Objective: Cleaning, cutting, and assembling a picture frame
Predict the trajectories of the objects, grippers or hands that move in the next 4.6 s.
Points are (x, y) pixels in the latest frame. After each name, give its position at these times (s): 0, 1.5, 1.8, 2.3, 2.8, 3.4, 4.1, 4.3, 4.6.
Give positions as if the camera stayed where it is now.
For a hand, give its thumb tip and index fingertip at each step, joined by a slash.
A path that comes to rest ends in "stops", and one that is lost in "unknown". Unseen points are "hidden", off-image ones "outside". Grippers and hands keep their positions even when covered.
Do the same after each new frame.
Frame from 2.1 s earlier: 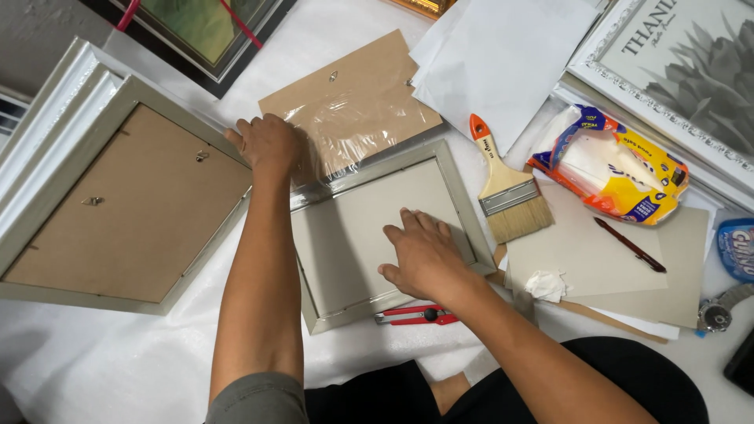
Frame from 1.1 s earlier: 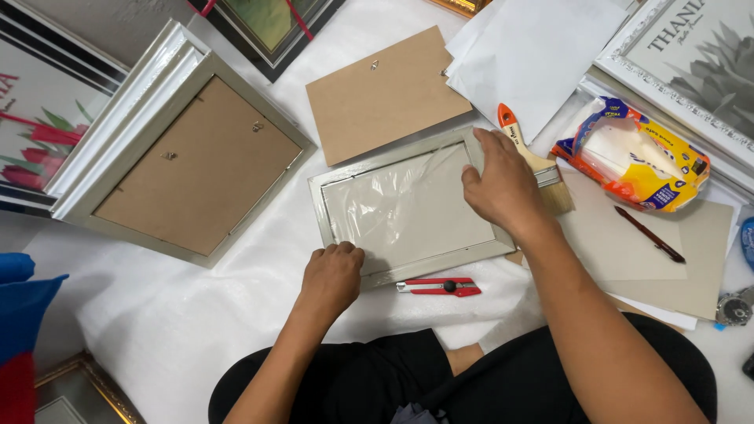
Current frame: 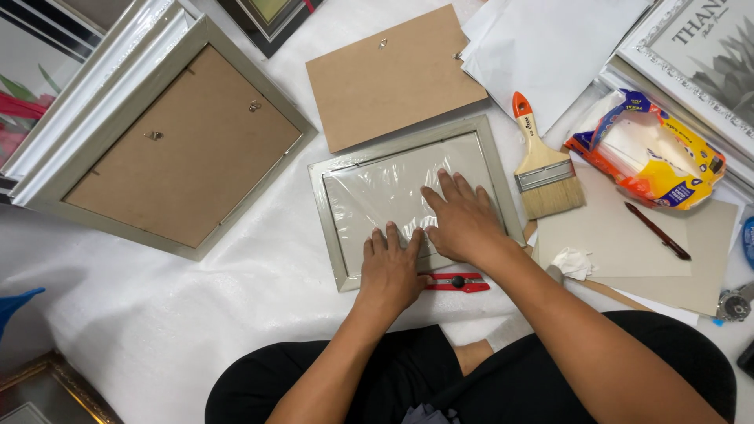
clear plastic sheet: (406, 198) (401, 208) (402, 206) (402, 204) (402, 204) (402, 202) (402, 203) (404, 204) (414, 214)
left hand: (428, 281)/(415, 230) (403, 254)/(389, 207) (403, 232)/(376, 190) (405, 243)/(372, 191) (407, 255)/(371, 193) (409, 256)/(372, 195) (400, 243)/(368, 201) (396, 220)/(360, 186) (349, 137)/(317, 141)
right hand: (434, 228)/(429, 191) (435, 234)/(432, 183) (438, 235)/(438, 187) (443, 237)/(435, 185) (444, 240)/(436, 185) (433, 239)/(430, 187) (433, 235)/(435, 191) (432, 232)/(437, 193) (430, 222)/(438, 186)

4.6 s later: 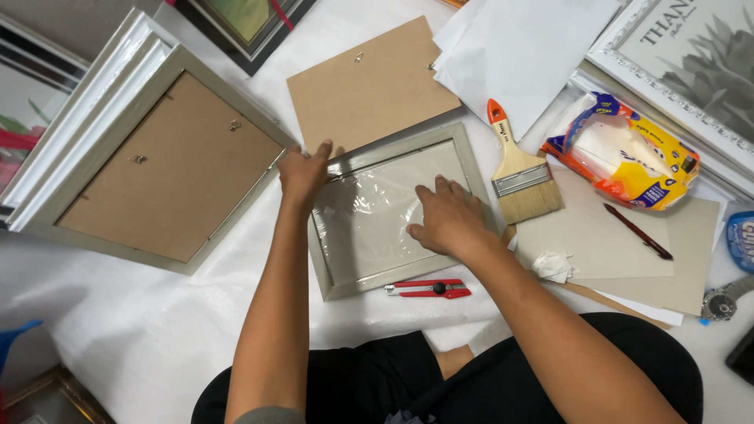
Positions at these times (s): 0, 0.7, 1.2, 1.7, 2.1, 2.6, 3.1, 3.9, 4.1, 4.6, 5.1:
clear plastic sheet: (392, 210) (392, 210) (392, 210) (392, 210) (414, 218) (408, 148) (425, 142) (423, 215) (412, 236) stops
brown backing board with metal hangers: (372, 87) (357, 96) (384, 118) (463, 87) (462, 79) (512, 55) (520, 50) (494, 61) (484, 72) (462, 88) (386, 133)
small grey-beige picture frame: (396, 211) (396, 211) (396, 211) (396, 211) (408, 214) (385, 146) (402, 142) (423, 214) (415, 234) stops
left hand: (334, 144)/(304, 150) (294, 126)/(302, 136) (317, 211)/(320, 202) (427, 280)/(426, 239) (430, 263)/(426, 240) (365, 146)/(365, 144) (371, 154)/(379, 135) (431, 280)/(430, 251) (432, 299)/(425, 253) (412, 292)/(386, 249) (311, 217)/(306, 199)
right hand: (415, 226)/(423, 191) (411, 216)/(419, 184) (454, 141)/(439, 140) (523, 117)/(505, 118) (536, 113)/(506, 110) (655, 84)/(620, 75) (645, 86)/(616, 77) (585, 99)/(557, 95) (560, 107)/(537, 99) (520, 118)/(499, 119) (445, 162)/(433, 164)

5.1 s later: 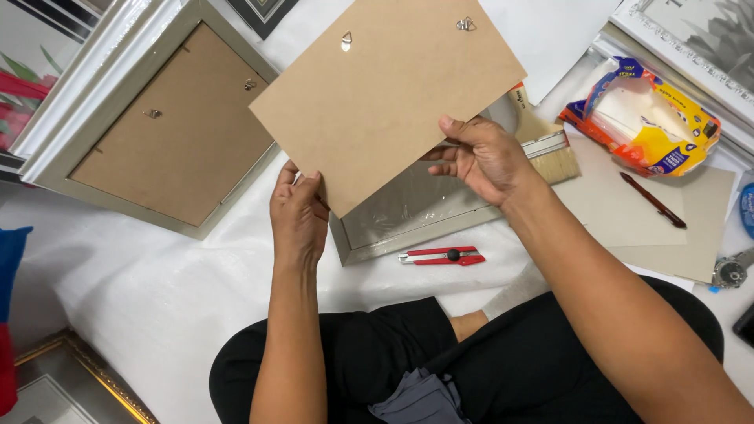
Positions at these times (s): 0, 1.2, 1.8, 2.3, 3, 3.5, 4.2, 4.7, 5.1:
brown backing board with metal hangers: (389, 92) (385, 133) (387, 145) (395, 167) (393, 173) stops
left hand: (313, 174)/(308, 157) (311, 184)/(303, 168) (314, 186)/(308, 175) (317, 195)/(315, 194) (312, 203)/(311, 197) (310, 208)/(317, 196) (309, 202)/(316, 200) (317, 216)/(310, 217) (319, 213)/(306, 208)
right hand: (446, 120)/(435, 123) (468, 143)/(474, 117) (462, 143)/(476, 122) (464, 160)/(481, 148) (468, 162)/(476, 153) (472, 161)/(482, 152) (492, 167)/(481, 155) stops

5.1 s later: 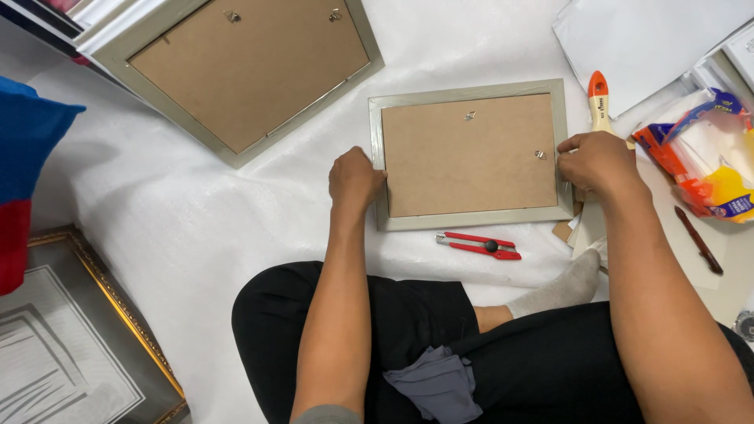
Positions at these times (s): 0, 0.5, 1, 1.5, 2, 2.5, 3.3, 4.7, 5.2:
brown backing board with metal hangers: (469, 154) (470, 156) (466, 158) (495, 137) (484, 146) (474, 157) stops
left hand: (380, 176)/(367, 168) (391, 153)/(384, 150) (386, 143)/(390, 142) (369, 130)/(356, 127) (385, 160)/(367, 160) (390, 157)/(368, 161) (389, 164)/(368, 163) (378, 170)/(382, 178) (382, 170)/(383, 175)
right hand: (572, 170)/(561, 159) (568, 171)/(560, 158) (556, 165)/(556, 158) (577, 120)/(579, 115) (556, 131)/(560, 128) (542, 152)/(557, 136) (546, 167)/(543, 159) (568, 161)/(560, 162) (558, 162)/(553, 160)

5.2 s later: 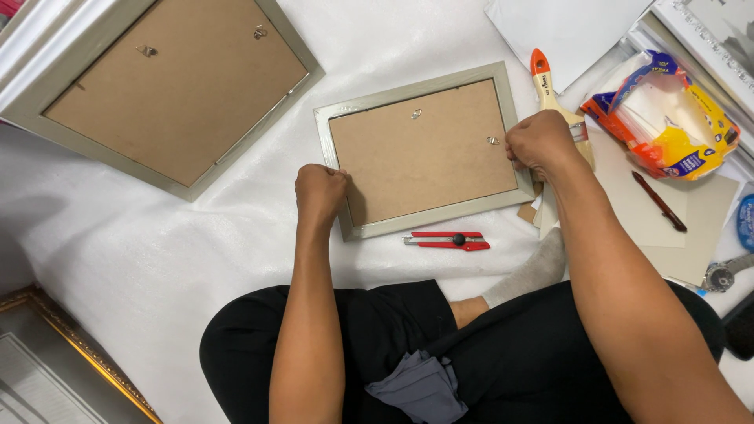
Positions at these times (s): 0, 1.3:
left hand: (337, 177)/(341, 182) (391, 204)/(369, 188)
right hand: (511, 145)/(507, 143) (528, 163)/(531, 156)

